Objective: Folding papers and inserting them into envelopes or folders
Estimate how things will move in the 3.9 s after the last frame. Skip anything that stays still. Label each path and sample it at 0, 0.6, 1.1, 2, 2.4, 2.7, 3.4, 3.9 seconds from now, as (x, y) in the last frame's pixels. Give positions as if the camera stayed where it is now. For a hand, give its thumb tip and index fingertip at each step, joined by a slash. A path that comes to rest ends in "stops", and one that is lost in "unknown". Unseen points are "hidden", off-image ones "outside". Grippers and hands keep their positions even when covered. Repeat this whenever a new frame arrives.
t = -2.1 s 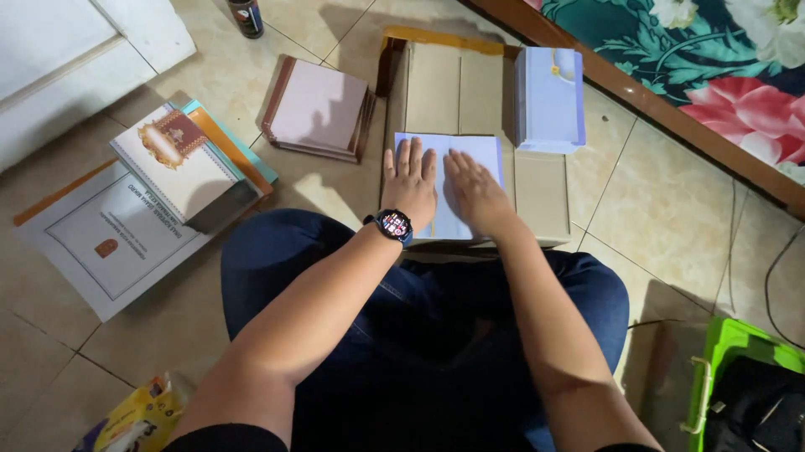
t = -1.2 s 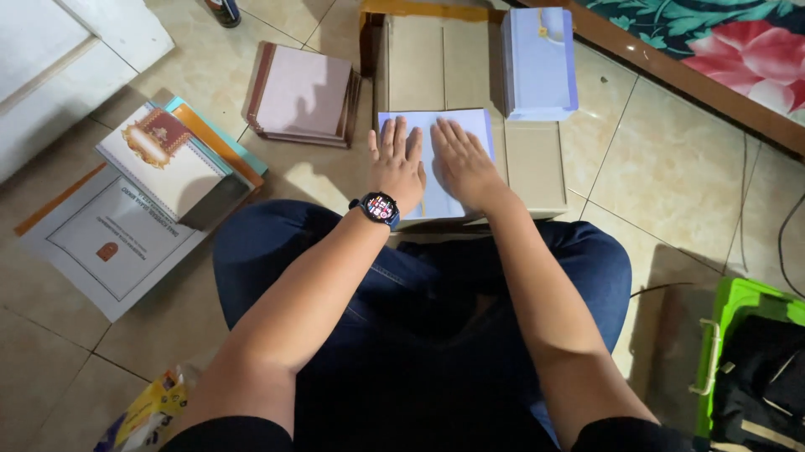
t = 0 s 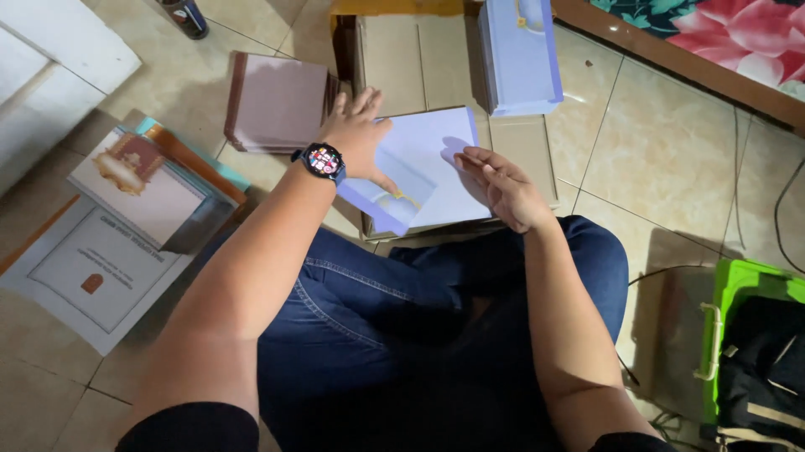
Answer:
lavender card with gold ornament: (382, 187) (401, 175) (536, 24) (542, 49) (538, 53) stops
lavender card with gold ornament: (435, 161) (435, 161) (435, 161) (435, 161) (435, 161) (435, 161) (435, 161) (459, 162)
left hand: (397, 197)/(387, 127) (347, 161)/(350, 164) (516, 93)/(514, 82) (534, 113)/(517, 63) (530, 116)/(516, 70) (526, 119)/(516, 77) (535, 66)/(531, 38) (448, 181)/(442, 156)
right hand: (490, 168)/(470, 148) (492, 165)/(476, 150) (567, 109)/(587, 72) (581, 103)/(587, 72) (572, 90)/(592, 63) (556, 99)/(573, 67) (569, 99)/(592, 66) (503, 179)/(506, 163)

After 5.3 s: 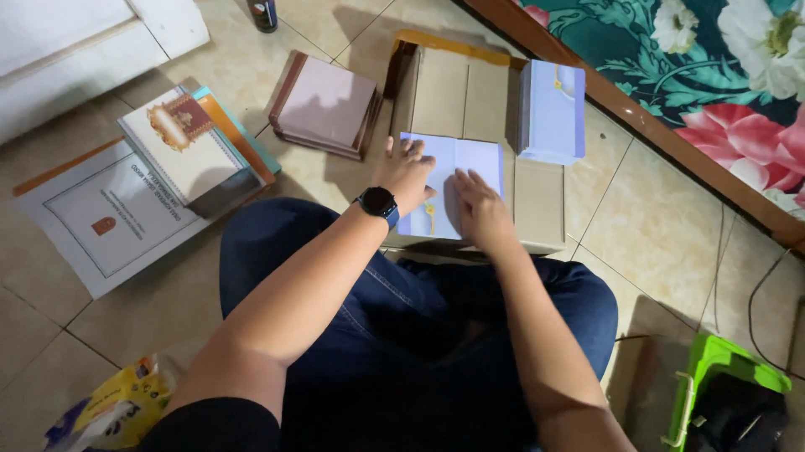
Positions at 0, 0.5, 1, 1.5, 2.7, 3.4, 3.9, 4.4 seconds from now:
lavender card with gold ornament: (428, 187) (425, 190) (437, 204) (407, 205) (578, 116) (564, 119) (563, 118) (555, 118)
left hand: (435, 194)/(429, 165) (420, 185)/(431, 162) (453, 214)/(467, 187) (420, 208)/(408, 160) (556, 172)/(543, 118) (551, 166)/(542, 123) (548, 166)/(540, 125) (491, 179)/(498, 171)
right hand: (463, 199)/(451, 177) (455, 199)/(452, 165) (525, 212)/(507, 185) (523, 210)/(496, 192) (598, 155)/(618, 138) (573, 157)/(595, 143) (578, 153)/(596, 142) (531, 204)/(533, 191)

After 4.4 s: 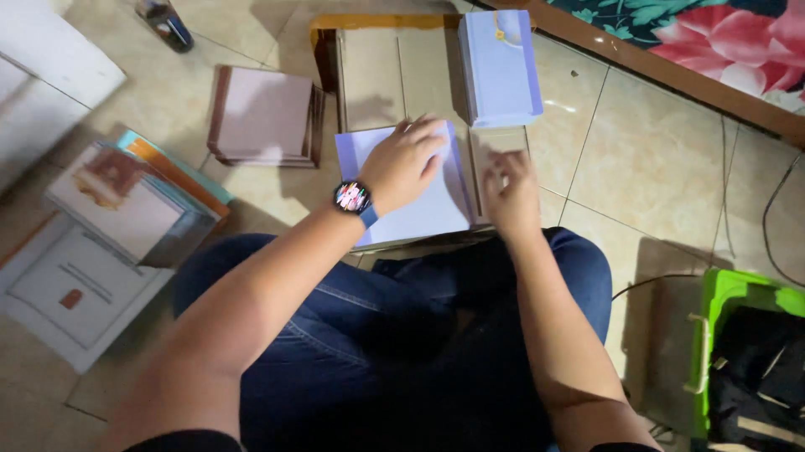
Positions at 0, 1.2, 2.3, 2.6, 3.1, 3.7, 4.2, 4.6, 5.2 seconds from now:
lavender card with gold ornament: (405, 186) (405, 188) (370, 184) (374, 188) (393, 202) (372, 201) (363, 208) (357, 187) (479, 105)
left hand: (436, 157)/(443, 146) (409, 214)/(406, 180) (391, 175)/(386, 141) (386, 174)/(380, 139) (397, 236)/(410, 171) (372, 217)/(374, 139) (369, 213)/(363, 133) (339, 164)/(333, 139) (440, 152)/(434, 153)
right hand: (488, 172)/(488, 157) (435, 214)/(441, 181) (402, 166)/(387, 134) (409, 205)/(405, 159) (482, 177)/(486, 147) (462, 178)/(450, 165) (452, 184)/(441, 173) (457, 182)/(445, 174) (485, 165)/(486, 166)

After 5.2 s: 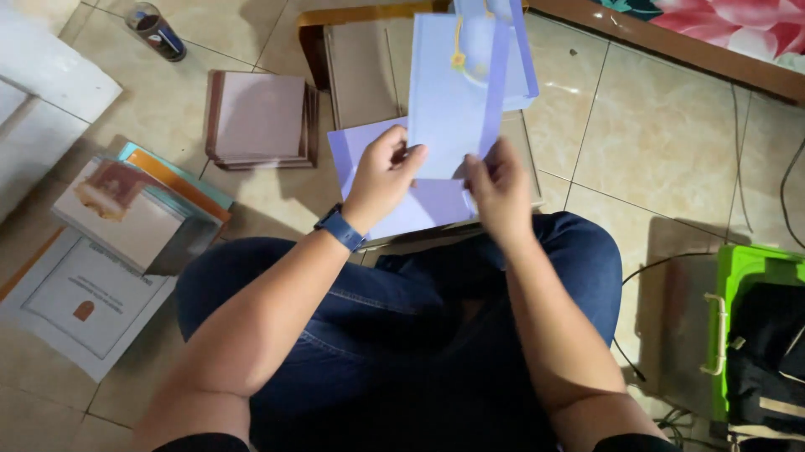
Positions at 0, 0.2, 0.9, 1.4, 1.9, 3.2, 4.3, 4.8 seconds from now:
lavender card with gold ornament: (455, 97) (506, 46) (495, 47) (490, 50) stops
lavender card with gold ornament: (400, 195) (400, 195) (400, 195) (400, 195) (400, 195) (392, 180) (362, 184) (359, 183)
left hand: (424, 148)/(418, 149) (450, 100)/(451, 74) (491, 119)/(471, 77) (486, 120)/(469, 90) (458, 81)/(447, 68) (420, 217)/(397, 158) (386, 200)/(357, 147) (382, 188)/(367, 151)
right hand: (473, 158)/(474, 159) (534, 87)/(539, 67) (529, 87)/(541, 64) (510, 88)/(523, 60) (519, 107)/(527, 82) (456, 188)/(455, 158) (397, 166)/(375, 132) (408, 227)/(415, 161)

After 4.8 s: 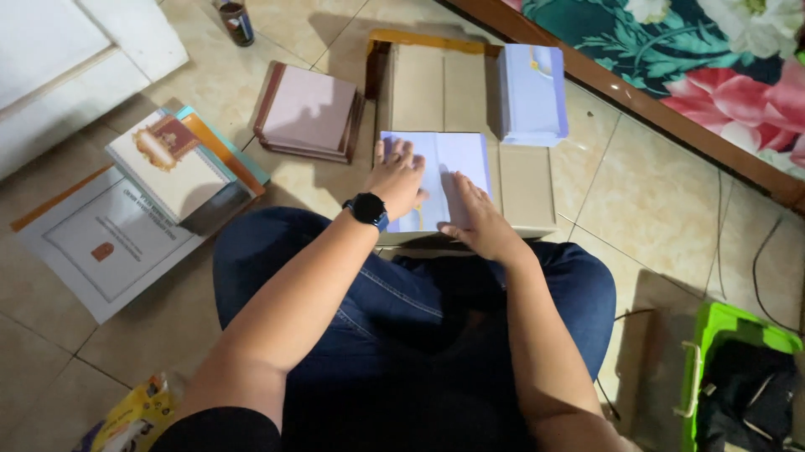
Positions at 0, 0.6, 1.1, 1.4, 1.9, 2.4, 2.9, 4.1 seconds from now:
lavender card with gold ornament: (411, 183) (387, 199) (456, 153) (526, 106) (543, 94) (534, 98) (540, 97) (540, 97)
lavender card with gold ornament: hidden (457, 178) (457, 178) (457, 178) (457, 178) (457, 178) (457, 178) (418, 184)
left hand: (424, 194)/(416, 161) (419, 212)/(419, 179) (441, 148)/(440, 139) (489, 161)/(492, 116) (524, 150)/(523, 97) (523, 142)/(517, 100) (520, 132)/(514, 90) (418, 158)/(421, 147)
right hand: (443, 232)/(459, 175) (487, 207)/(486, 177) (469, 201)/(476, 201) (538, 157)/(551, 142) (572, 124)/(580, 99) (558, 127)/(579, 102) (578, 124)/(599, 103) (439, 224)/(435, 207)

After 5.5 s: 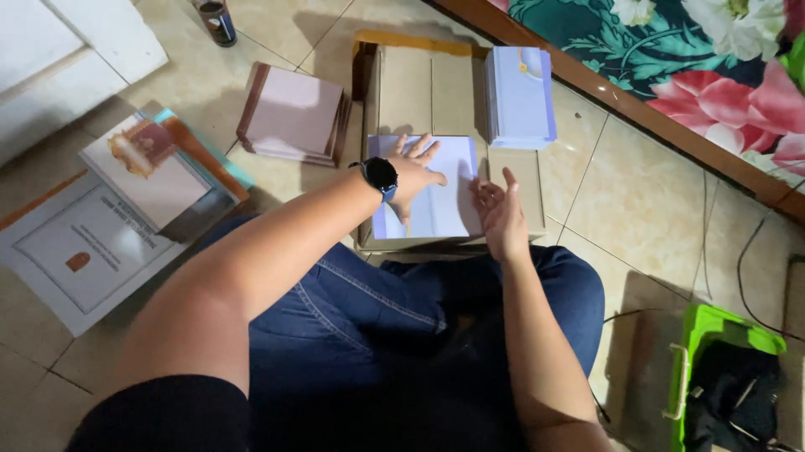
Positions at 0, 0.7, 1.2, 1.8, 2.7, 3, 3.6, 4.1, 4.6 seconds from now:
lavender card with gold ornament: (406, 188) (419, 182) (517, 101) (532, 92) (526, 94) stops
lavender card with gold ornament: hidden hidden (434, 191) (434, 191) (434, 191) (434, 191) (430, 186) (438, 184) (408, 186)
left hand: (404, 226)/(442, 181) (403, 154)/(407, 154) (496, 118)/(488, 94) (521, 145)/(511, 91) (530, 122)/(518, 74) (527, 151)/(531, 139) (435, 193)/(432, 159) (437, 211)/(433, 167) (425, 144)/(397, 105)
right hand: (520, 187)/(508, 167) (485, 197)/(475, 186) (537, 155)/(540, 150) (558, 127)/(573, 110) (548, 133)/(592, 91) (512, 185)/(520, 173) (466, 210)/(486, 187) (481, 211)/(486, 183) (439, 228)/(428, 204)

